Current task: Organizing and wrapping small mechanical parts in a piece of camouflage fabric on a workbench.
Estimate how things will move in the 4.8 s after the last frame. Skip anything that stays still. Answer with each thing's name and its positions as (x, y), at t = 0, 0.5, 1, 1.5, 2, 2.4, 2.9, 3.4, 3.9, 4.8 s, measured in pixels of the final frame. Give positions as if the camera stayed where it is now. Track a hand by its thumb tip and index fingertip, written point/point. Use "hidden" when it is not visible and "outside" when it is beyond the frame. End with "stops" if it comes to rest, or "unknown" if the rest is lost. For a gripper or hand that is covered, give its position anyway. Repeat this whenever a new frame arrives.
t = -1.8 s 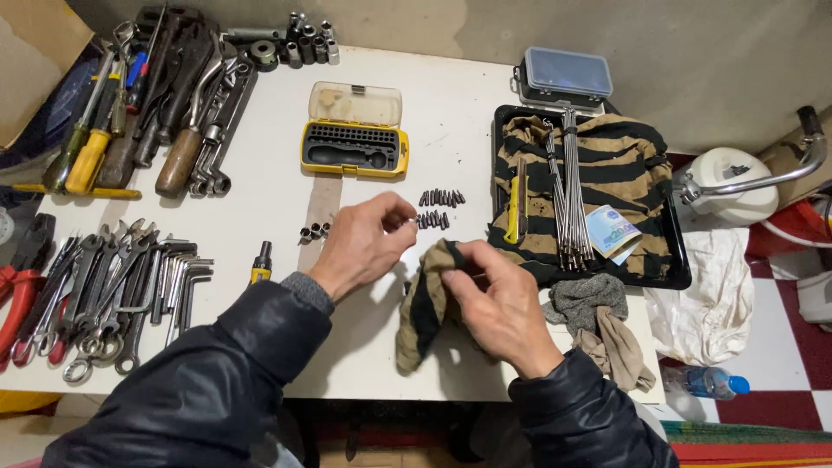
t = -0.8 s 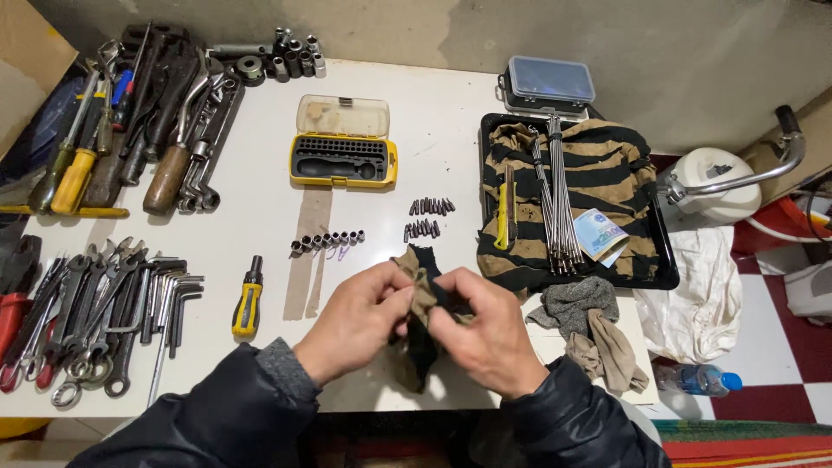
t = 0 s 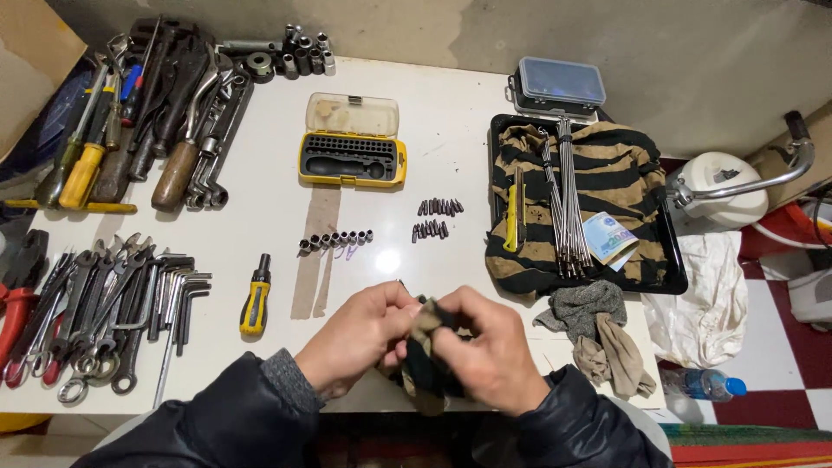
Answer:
tan and black striped cloth: (428, 351) (433, 321) (431, 347) (419, 329) (421, 343) (427, 353) (434, 348) (440, 348) (431, 345) (423, 346)
small metal socket: hidden (420, 294) hidden hidden hidden hidden hidden (438, 311) hidden hidden
left hand: (424, 313)/(416, 322) (411, 287)/(409, 299) (418, 293)/(414, 305) (420, 297)/(412, 315) (417, 306)/(413, 322) (414, 317)/(413, 322) (418, 303)/(418, 308) (431, 309)/(426, 314) (424, 314)/(416, 323) (418, 304)/(414, 313)
right hand: (435, 329)/(432, 323) (448, 298)/(442, 280) (456, 294)/(451, 287) (428, 314)/(418, 296) (429, 322)/(432, 319) (438, 320)/(432, 314) (455, 296)/(446, 287) (457, 296)/(462, 284) (442, 323)/(440, 311) (432, 325)/(433, 315)

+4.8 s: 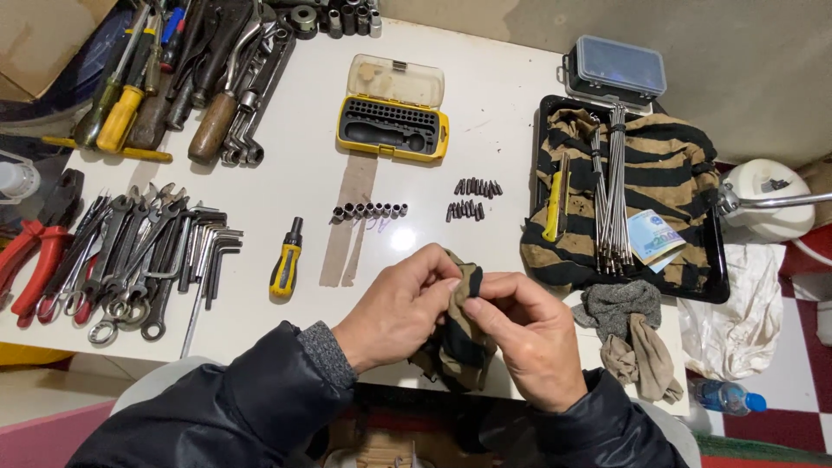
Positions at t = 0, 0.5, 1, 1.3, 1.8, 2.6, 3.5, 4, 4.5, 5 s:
tan and black striped cloth: (460, 325) (455, 324) (457, 336) (469, 342) (472, 317) (462, 325) (464, 323) (484, 306) (480, 305) (475, 308)
small metal socket: hidden hidden hidden hidden (457, 269) hidden hidden (470, 279) (476, 288) (475, 290)
left hand: (458, 282)/(453, 292) (457, 293)/(453, 298) (452, 302)/(453, 304) (466, 299)/(457, 309) (454, 267)/(463, 272) (461, 293)/(457, 292) (464, 295)/(463, 290) (461, 284)/(475, 278) (471, 292)/(478, 286) (468, 292)/(478, 290)
right hand: (471, 305)/(472, 295) (469, 314)/(469, 303) (477, 319)/(476, 320) (478, 314)/(491, 310) (510, 279)/(513, 261) (476, 297)/(475, 286) (479, 296)/(482, 283) (517, 277)/(523, 266) (499, 282)/(505, 272) (489, 296)/(495, 281)

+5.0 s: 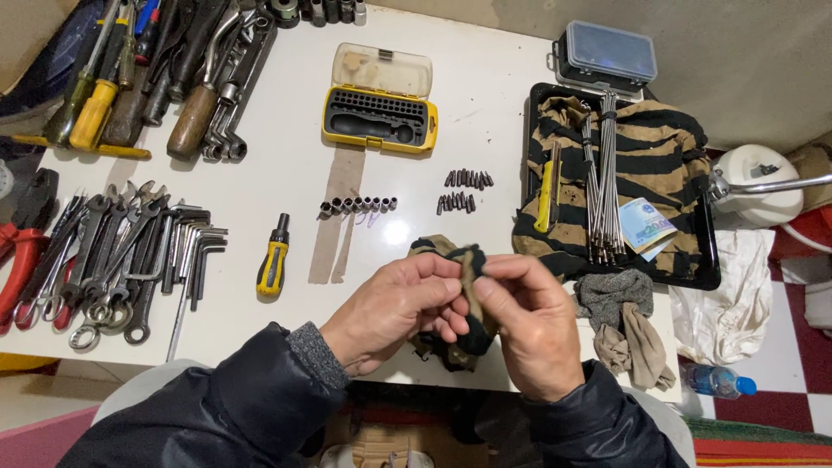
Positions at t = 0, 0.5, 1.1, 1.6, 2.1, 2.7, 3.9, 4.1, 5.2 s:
tan and black striped cloth: (465, 302) (467, 303) (454, 286) (455, 289) (466, 301) (453, 281) (473, 298) (450, 282) (455, 287)
right hand: (480, 288)/(485, 274) (481, 284)/(489, 274) (467, 295)/(465, 272) (468, 301)/(470, 282) (477, 284)/(479, 272) (474, 287)/(471, 262) (498, 273)/(504, 258) (470, 296)/(467, 277) (473, 292)/(468, 274)

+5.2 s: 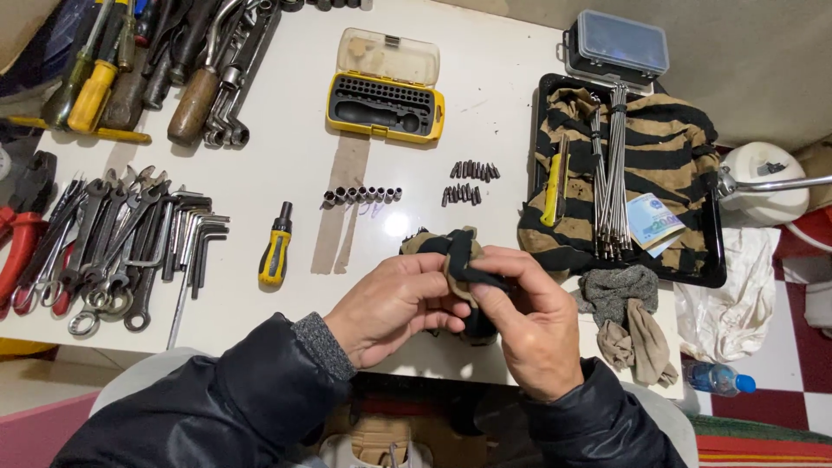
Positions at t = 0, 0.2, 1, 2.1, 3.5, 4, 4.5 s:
tan and black striped cloth: (462, 281) (471, 289) (468, 289) (462, 285) (467, 297) (462, 291) (465, 290)
right hand: (480, 286)/(475, 268) (493, 272)/(492, 254) (483, 278)/(483, 261) (480, 281)/(477, 270) (483, 290)/(478, 275) (474, 294)/(473, 283) (479, 284)/(476, 267)

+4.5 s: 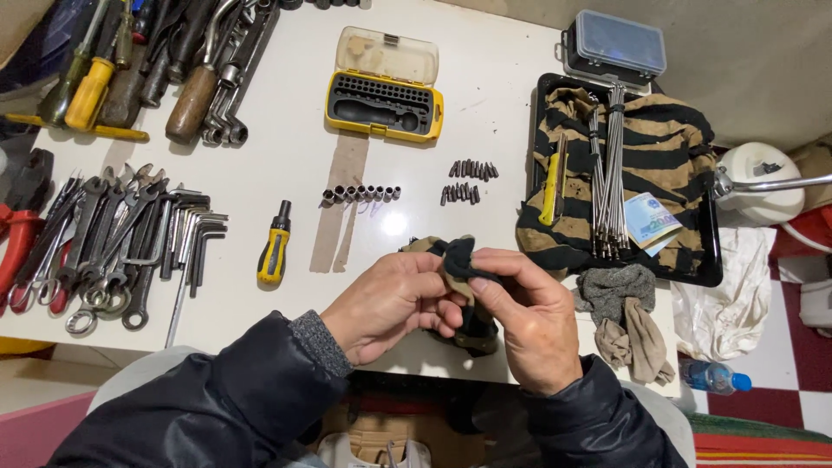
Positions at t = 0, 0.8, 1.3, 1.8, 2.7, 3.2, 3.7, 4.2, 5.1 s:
left hand: (452, 290)/(463, 288) (468, 291)/(466, 300) (469, 300)/(473, 295) (467, 296)/(474, 291) (470, 291)/(479, 288) (469, 295)/(476, 300) (467, 287)/(477, 289) (458, 288)/(469, 286) (465, 285)/(468, 299)

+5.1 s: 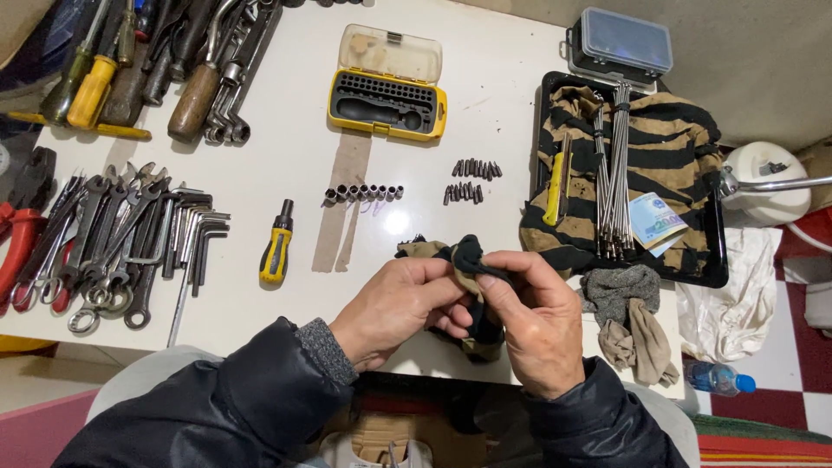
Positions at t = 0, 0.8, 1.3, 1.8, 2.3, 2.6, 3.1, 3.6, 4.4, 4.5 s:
tan and black striped cloth: (471, 294) (473, 291) (455, 287) (463, 295) (467, 305) (469, 310) (472, 308) (462, 304) (465, 309) (468, 316)
left hand: (468, 285)/(471, 299) (462, 265)/(473, 271) (454, 268)/(452, 271) (459, 282)/(456, 276) (465, 277)/(457, 273) (463, 280)/(463, 281) (459, 282)/(469, 279) (454, 280)/(449, 300) (454, 290)/(453, 305) (453, 289)/(448, 298)
right hand: (484, 279)/(483, 265) (492, 274)/(493, 258) (469, 293)/(467, 268) (478, 291)/(475, 273) (476, 283)/(473, 267) (479, 281)/(470, 275) (483, 288)/(482, 276) (477, 296)/(471, 285) (478, 302)/(479, 291) (476, 298)/(484, 286)

